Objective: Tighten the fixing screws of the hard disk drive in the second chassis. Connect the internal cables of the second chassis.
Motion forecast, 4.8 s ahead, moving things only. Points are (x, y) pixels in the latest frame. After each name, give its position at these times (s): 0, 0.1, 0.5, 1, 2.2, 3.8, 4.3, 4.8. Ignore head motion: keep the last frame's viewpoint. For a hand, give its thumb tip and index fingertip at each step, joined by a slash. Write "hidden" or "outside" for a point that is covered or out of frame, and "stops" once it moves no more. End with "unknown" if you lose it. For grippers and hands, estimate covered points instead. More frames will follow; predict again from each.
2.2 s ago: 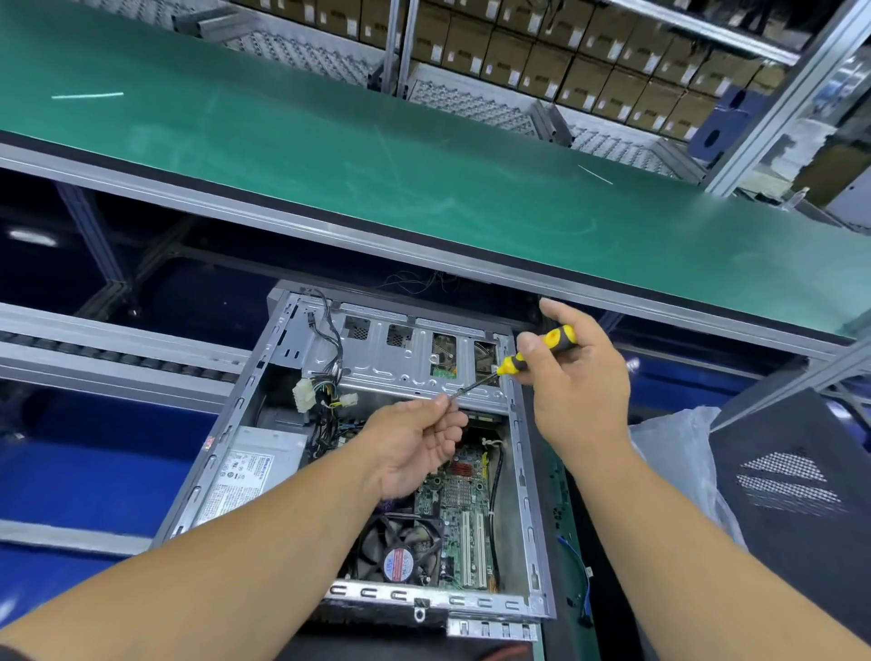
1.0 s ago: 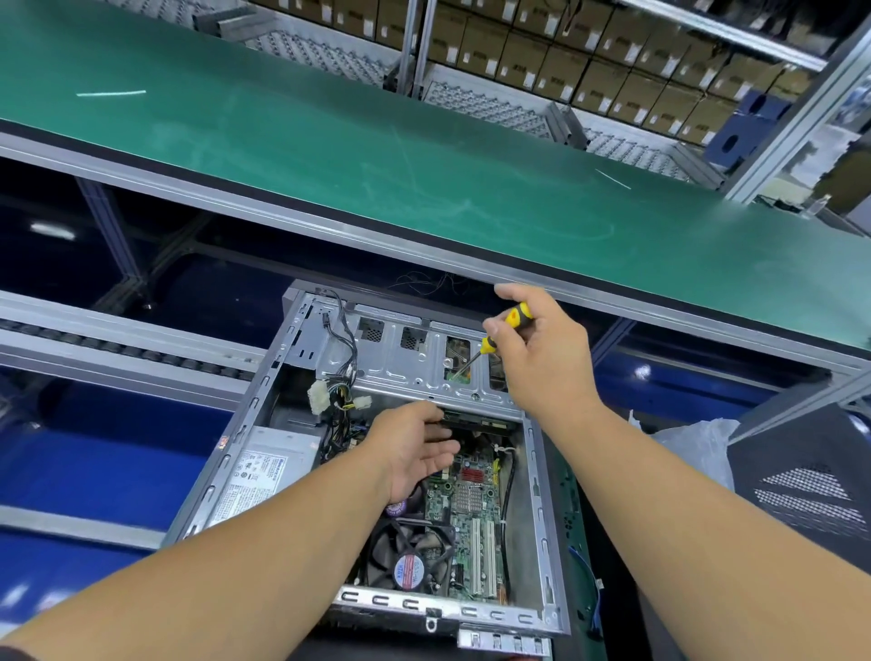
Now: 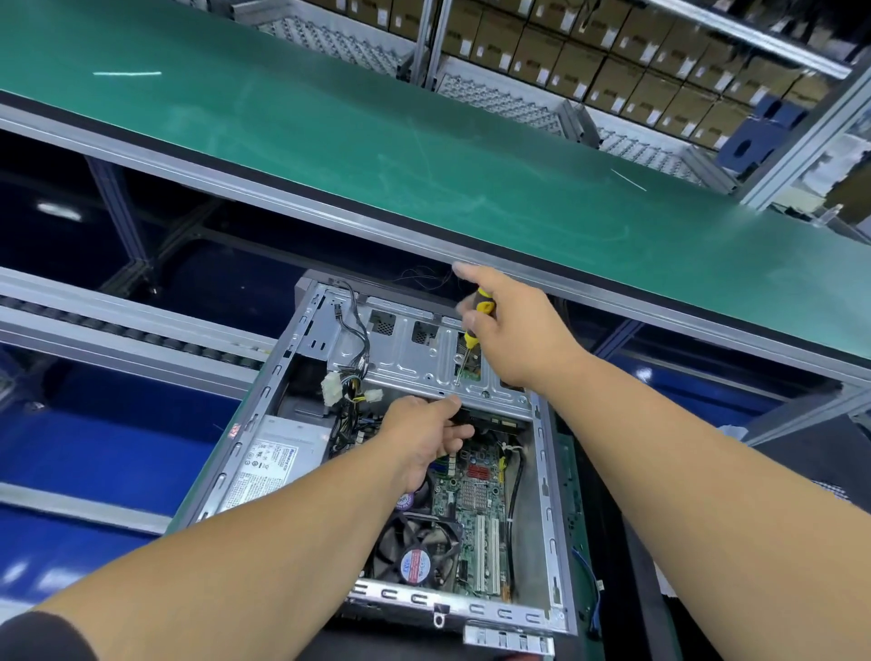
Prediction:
yellow and black screwdriver: (472, 337) (476, 337) (482, 340) (479, 339) (513, 509) (404, 648) stops
red-handled cutting pliers: hidden (499, 581) hidden hidden hidden (447, 465) (452, 456) (439, 458)
power cable bundle with white connectors: (351, 390) (351, 390) (351, 390) (351, 390) (351, 390) (353, 388) (394, 379) (402, 382)
left hand: (460, 400)/(445, 409) (461, 399)/(445, 408) (461, 400)/(445, 408) (461, 400)/(450, 410) (396, 535)/(416, 519) (378, 404)/(349, 374) (385, 390)/(392, 420) (389, 395)/(411, 422)
right hand: (469, 308)/(460, 263) (467, 304)/(475, 269) (475, 306)/(488, 274) (482, 312)/(485, 257) (546, 517)/(553, 521) (439, 487)/(443, 484) (449, 482)/(456, 459) (456, 482)/(451, 440)

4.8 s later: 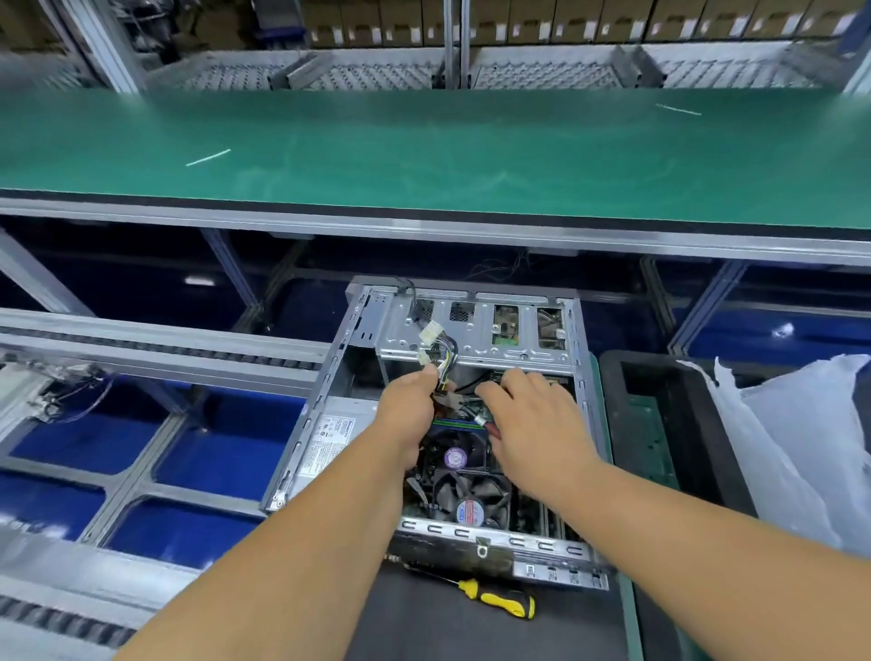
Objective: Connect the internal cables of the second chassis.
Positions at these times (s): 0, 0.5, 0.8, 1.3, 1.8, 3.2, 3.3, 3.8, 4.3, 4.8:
red-handled cutting pliers: (483, 420) (485, 418) (490, 418) (662, 448) (616, 628) (590, 630) stops
blue SATA cable: (689, 535) (689, 535) (689, 535) (689, 535) (689, 535) (689, 535) (689, 535) (677, 529) (747, 511) (545, 398)
power cable bundle with white connectors: (441, 356) (445, 358) (439, 359) (453, 362) stops
left hand: (430, 368)/(454, 391) (433, 365)/(459, 389) (433, 370)/(455, 393) (427, 368)/(433, 359) (580, 458)/(606, 465) (436, 390)/(470, 398) (456, 397)/(472, 401) (519, 442)/(538, 451) (516, 441)/(539, 444) (518, 327)/(571, 359)
right hand: (501, 439)/(489, 401) (503, 434)/(481, 369) (504, 427)/(482, 388) (621, 453)/(641, 445) (604, 643)/(630, 643) (685, 576)/(681, 573) (691, 587)/(690, 565) (686, 578)/(669, 572) (744, 541)/(737, 530) (565, 472)/(568, 461)

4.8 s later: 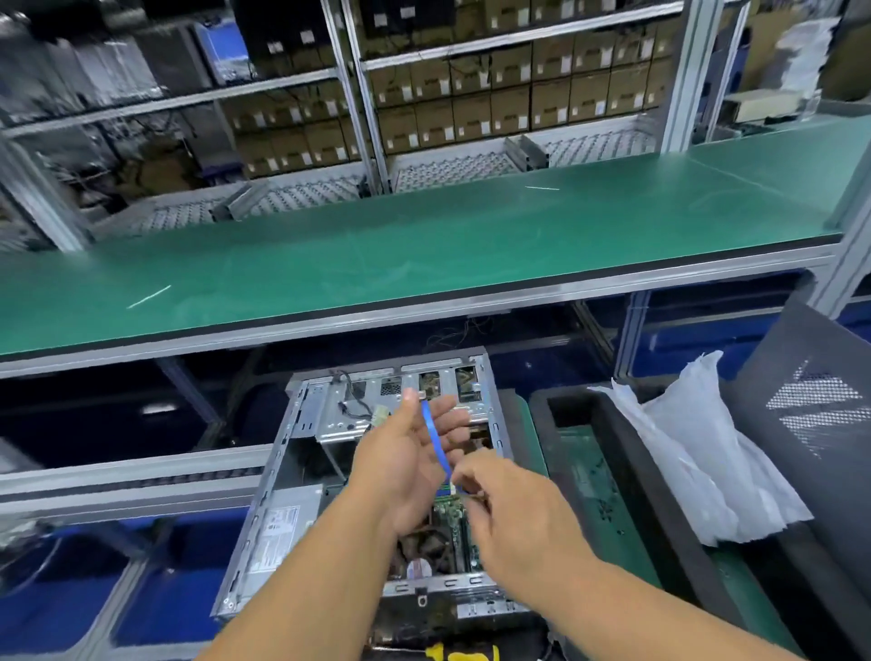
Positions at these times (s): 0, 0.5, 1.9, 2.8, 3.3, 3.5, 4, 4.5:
blue SATA cable: (438, 444) (406, 459) (468, 483) (474, 480) (476, 479) (477, 480) (453, 499) (449, 496)
left hand: (411, 391)/(460, 408) (404, 417)/(420, 405) (460, 441)/(478, 446) (459, 449)/(478, 448) (459, 446)/(479, 450) (460, 444)/(479, 448) (453, 443)/(469, 453) (455, 484)/(460, 471)
right hand: (468, 504)/(460, 492) (446, 506)/(439, 506) (451, 519)/(477, 539) (455, 518)/(471, 542) (455, 519)/(474, 541) (454, 518)/(474, 538) (457, 522)/(467, 532) (454, 509)/(458, 513)

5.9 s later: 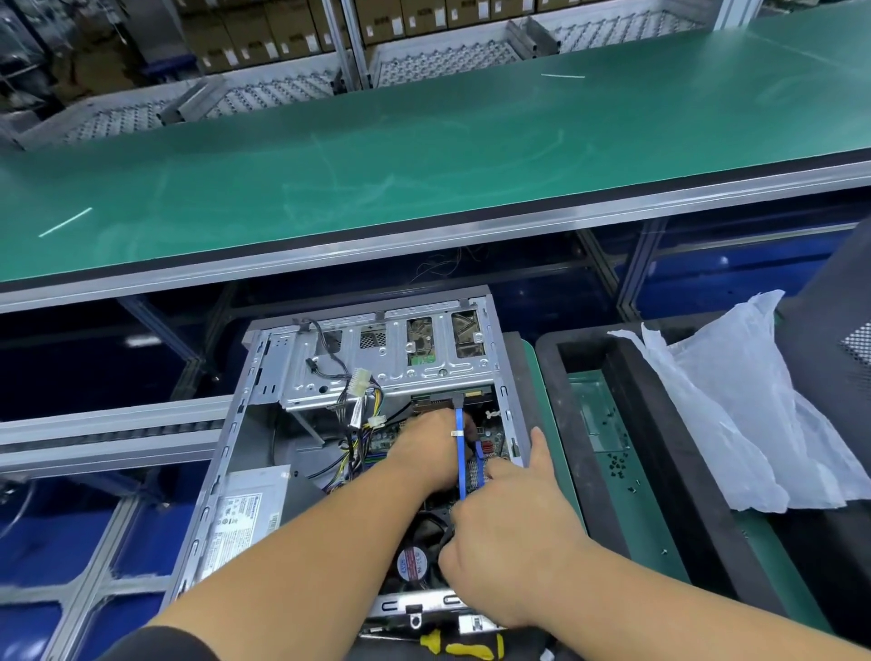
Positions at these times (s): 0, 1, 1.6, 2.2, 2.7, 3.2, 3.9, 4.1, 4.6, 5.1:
power cable bundle with white connectors: (363, 402) (363, 402) (363, 402) (363, 402) (363, 402) (363, 402) (363, 402) (363, 399) (377, 393) (407, 427)
black case fan with round sticker: (412, 560) (412, 560) (412, 560) (412, 560) (409, 558) (401, 548) (383, 585) stops
left hand: (458, 452)/(467, 450) (467, 444)/(470, 448) (466, 447)/(468, 457) (467, 447)/(465, 442) (406, 529)/(400, 510) (387, 544)/(392, 508) (359, 485)/(364, 498) (348, 428)/(333, 414) (387, 391)/(392, 402) (423, 439)/(412, 442)
right hand: (450, 522)/(487, 542) (455, 522)/(491, 544) (455, 520)/(494, 544) (461, 513)/(479, 533) (480, 497)/(478, 526) (478, 497)/(475, 524) (479, 501)/(475, 531) (483, 500)/(475, 528) (483, 493)/(474, 515) (479, 496)/(471, 511)

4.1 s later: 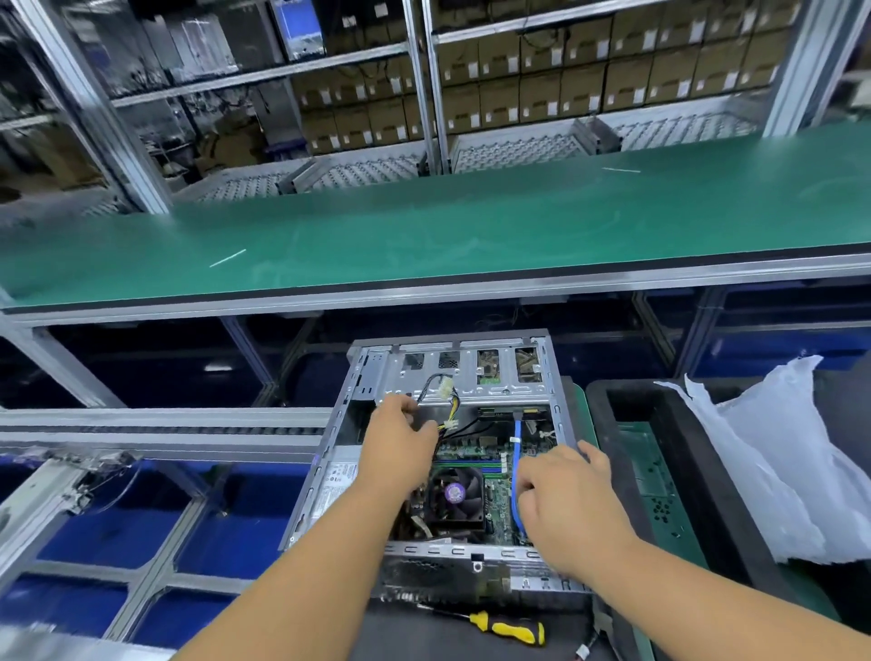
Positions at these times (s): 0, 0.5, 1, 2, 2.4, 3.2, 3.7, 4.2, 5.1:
power cable bundle with white connectors: (441, 405) (451, 402) (471, 436) (460, 435) (474, 430) (477, 434) stops
left hand: (430, 422)/(419, 411) (462, 398)/(465, 408) (486, 444)/(476, 447) (454, 438)/(454, 441) (462, 433)/(458, 444) (476, 429)/(462, 445) (470, 426)/(462, 442) (464, 427)/(465, 441) (474, 434)/(465, 447)

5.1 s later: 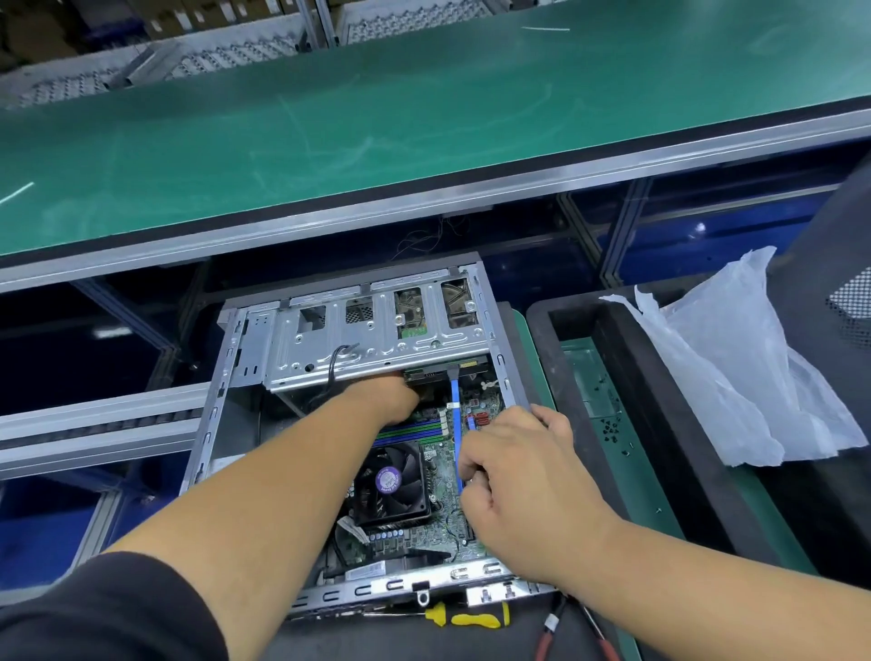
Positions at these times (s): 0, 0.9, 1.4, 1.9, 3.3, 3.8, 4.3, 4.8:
power cable bundle with white connectors: (414, 388) (382, 388) (389, 393) (386, 388) stops
left hand: (405, 391)/(397, 408) (385, 389)/(371, 408) (398, 397)/(393, 417) (389, 390)/(386, 413) (388, 393)/(365, 413) (379, 398)/(368, 414) stops

